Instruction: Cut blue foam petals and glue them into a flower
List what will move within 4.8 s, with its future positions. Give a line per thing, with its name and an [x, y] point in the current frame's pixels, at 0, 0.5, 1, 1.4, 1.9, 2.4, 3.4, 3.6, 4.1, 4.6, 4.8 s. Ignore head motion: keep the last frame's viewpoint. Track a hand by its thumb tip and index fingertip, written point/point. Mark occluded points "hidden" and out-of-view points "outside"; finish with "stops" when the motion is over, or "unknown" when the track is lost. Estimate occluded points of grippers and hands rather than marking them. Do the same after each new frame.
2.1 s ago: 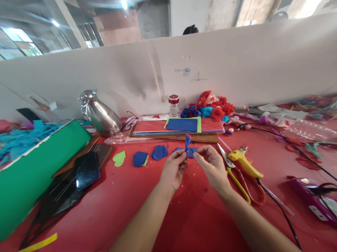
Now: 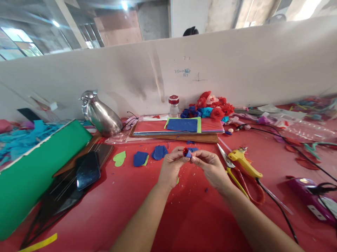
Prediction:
rolled blue flower bud with red center: [187, 153] [187, 152] [186, 153] [177, 145] [180, 146] [193, 156] [167, 142] [171, 141] [167, 144] [157, 139] [159, 142]
left hand: [191, 157]/[191, 156] [191, 157]/[192, 159] [193, 158]/[193, 158] [184, 150]/[183, 153] [188, 152]/[189, 154] [190, 156]/[195, 158] [175, 147]/[171, 149] [176, 148]/[173, 150] [177, 150]/[171, 154] [166, 143]/[160, 148] [167, 144]/[161, 149]
right hand: [191, 158]/[191, 158] [190, 159]/[190, 159] [191, 158]/[191, 159] [184, 161]/[182, 160] [185, 159]/[182, 160] [187, 159]/[186, 162] [191, 153]/[191, 157] [191, 153]/[192, 157] [196, 150]/[195, 154] [197, 150]/[197, 155] [200, 149]/[201, 153]

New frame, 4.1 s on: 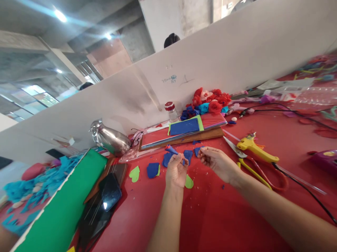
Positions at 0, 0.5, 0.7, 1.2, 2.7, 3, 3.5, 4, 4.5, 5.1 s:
rolled blue flower bud with red center: [172, 150] [161, 149] [165, 150] [181, 153] [184, 157] [175, 148] [146, 152] [141, 154] [144, 152] [155, 150]
large blue foam petal: [166, 160] [166, 160] [166, 160] [166, 160] [166, 160] [166, 160] [166, 160] [166, 160] [164, 162] [173, 162]
left hand: [183, 154]/[178, 160] [170, 151]/[167, 156] [172, 151]/[168, 156] [186, 157]/[180, 161] [188, 156]/[183, 161] [181, 152]/[180, 156] [151, 152]/[151, 158] [146, 155]/[146, 159] [148, 153]/[148, 159] [167, 151]/[165, 152]
right hand: [201, 150]/[201, 154] [202, 150]/[204, 154] [204, 148]/[207, 152] [202, 151]/[204, 154] [202, 150]/[197, 150] [197, 154]/[199, 144] [196, 153]/[201, 159] [186, 156]/[188, 157] [172, 163]/[170, 164] [179, 151]/[180, 153]

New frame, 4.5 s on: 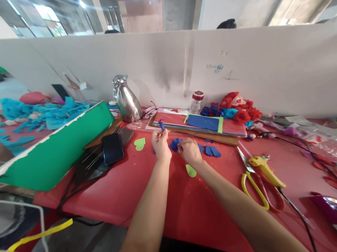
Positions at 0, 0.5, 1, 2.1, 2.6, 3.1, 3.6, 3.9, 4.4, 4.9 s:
rolled blue flower bud with red center: [162, 126] [172, 129] [198, 141] [188, 138] [192, 141] [201, 150] [203, 153] [206, 154] stops
large blue foam petal: [176, 144] [195, 146] [213, 149] [209, 148] [215, 150] [211, 159] [208, 167] stops
yellow hot glue gun: [265, 169] [265, 169] [265, 169] [265, 169] [265, 169] [261, 165] [280, 162] [247, 175] [242, 181] [242, 180]
left hand: [166, 129]/[163, 135] [184, 135]/[180, 135] [212, 151]/[209, 146] [205, 145]/[200, 145] [204, 147]/[203, 147] [205, 155]/[204, 156] [205, 164]/[204, 163] [205, 165]/[204, 163] [206, 167]/[204, 163] [206, 169]/[203, 163]
right hand: [179, 149]/[176, 148] [197, 139]/[195, 142] [212, 145]/[206, 147] [208, 150]/[205, 152] [219, 148]/[216, 148] [260, 171]/[264, 170] [264, 165]/[269, 173] [246, 179]/[244, 192] [238, 186]/[243, 203] [236, 186]/[246, 203]

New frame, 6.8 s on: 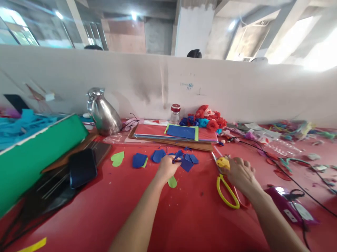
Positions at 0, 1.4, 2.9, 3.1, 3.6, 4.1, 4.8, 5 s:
rolled blue flower bud with red center: [177, 160] [184, 148] [191, 153] [193, 152] [193, 152] [194, 151] [193, 150] [191, 149]
large blue foam petal: [187, 164] [199, 151] [195, 152] [195, 152] [194, 152] [193, 153] [191, 152] [189, 150]
left hand: [180, 163]/[182, 163] [184, 153]/[184, 158] [189, 160]/[189, 161] [189, 159]/[189, 161] [189, 159]/[189, 162] [189, 159]/[189, 163] [189, 157]/[186, 161] [187, 156]/[185, 160]
right hand: [221, 165]/[220, 160] [201, 148]/[200, 153] [197, 150]/[193, 156] [197, 150]/[193, 156] [196, 151]/[193, 158] [197, 151]/[193, 159] [198, 155]/[194, 155] [194, 157]/[191, 156]

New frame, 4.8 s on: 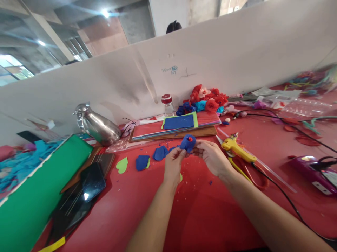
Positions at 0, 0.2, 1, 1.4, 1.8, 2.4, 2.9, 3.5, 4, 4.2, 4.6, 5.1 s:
right hand: [195, 145]/[191, 147] [192, 149]/[190, 148] [188, 150]/[186, 150] [192, 145]/[192, 143] [186, 150]/[186, 149] [190, 148]/[190, 150] [191, 147]/[191, 150] [189, 149]/[189, 152] [188, 149]/[188, 151] [188, 148]/[187, 150] [189, 149]/[188, 153] [186, 152]/[187, 153]

